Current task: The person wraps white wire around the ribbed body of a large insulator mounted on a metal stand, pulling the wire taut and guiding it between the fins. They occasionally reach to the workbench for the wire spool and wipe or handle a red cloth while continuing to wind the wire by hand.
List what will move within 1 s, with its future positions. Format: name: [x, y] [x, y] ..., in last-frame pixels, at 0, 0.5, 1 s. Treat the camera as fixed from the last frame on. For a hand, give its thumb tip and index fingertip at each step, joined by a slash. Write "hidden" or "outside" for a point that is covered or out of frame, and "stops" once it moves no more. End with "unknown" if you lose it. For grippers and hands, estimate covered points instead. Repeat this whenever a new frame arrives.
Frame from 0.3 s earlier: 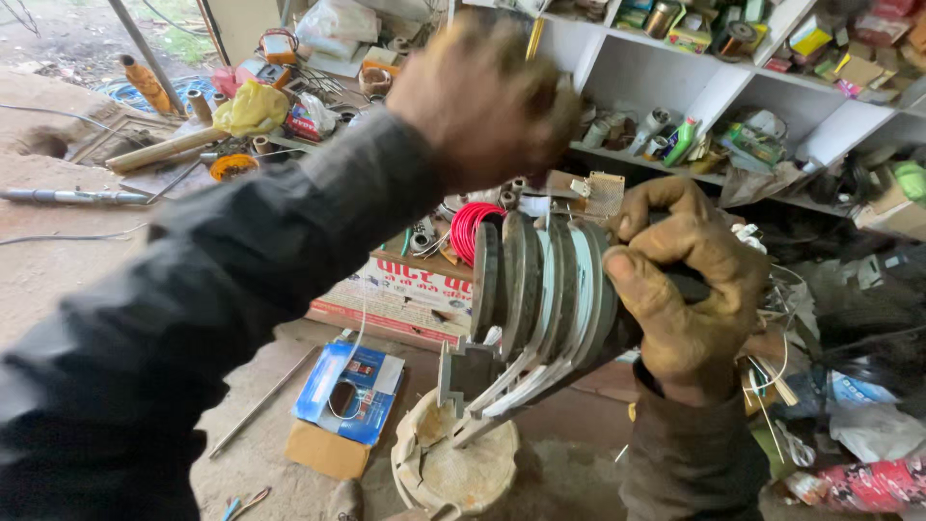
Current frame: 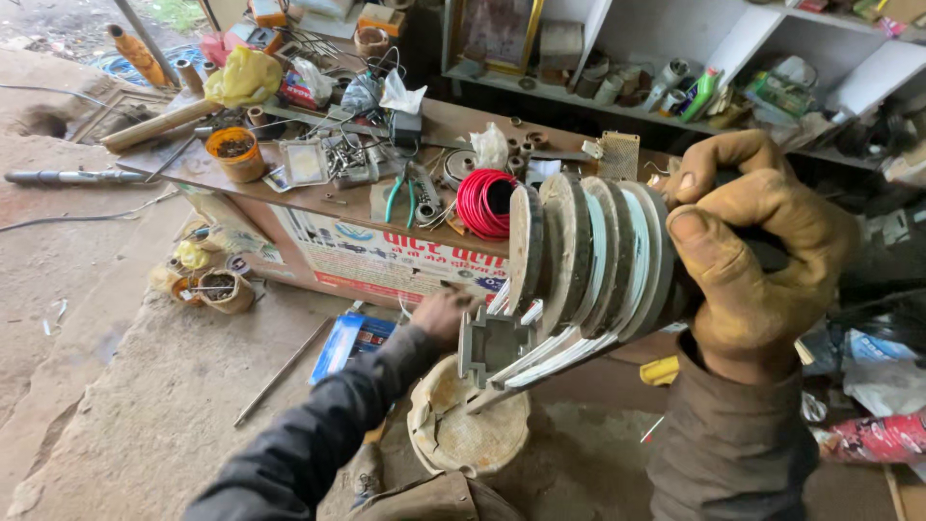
white wire: [405, 308] [459, 479] outside
left hand: [472, 321]/[475, 309] outside outside
right hand: [668, 206]/[688, 220] outside unknown

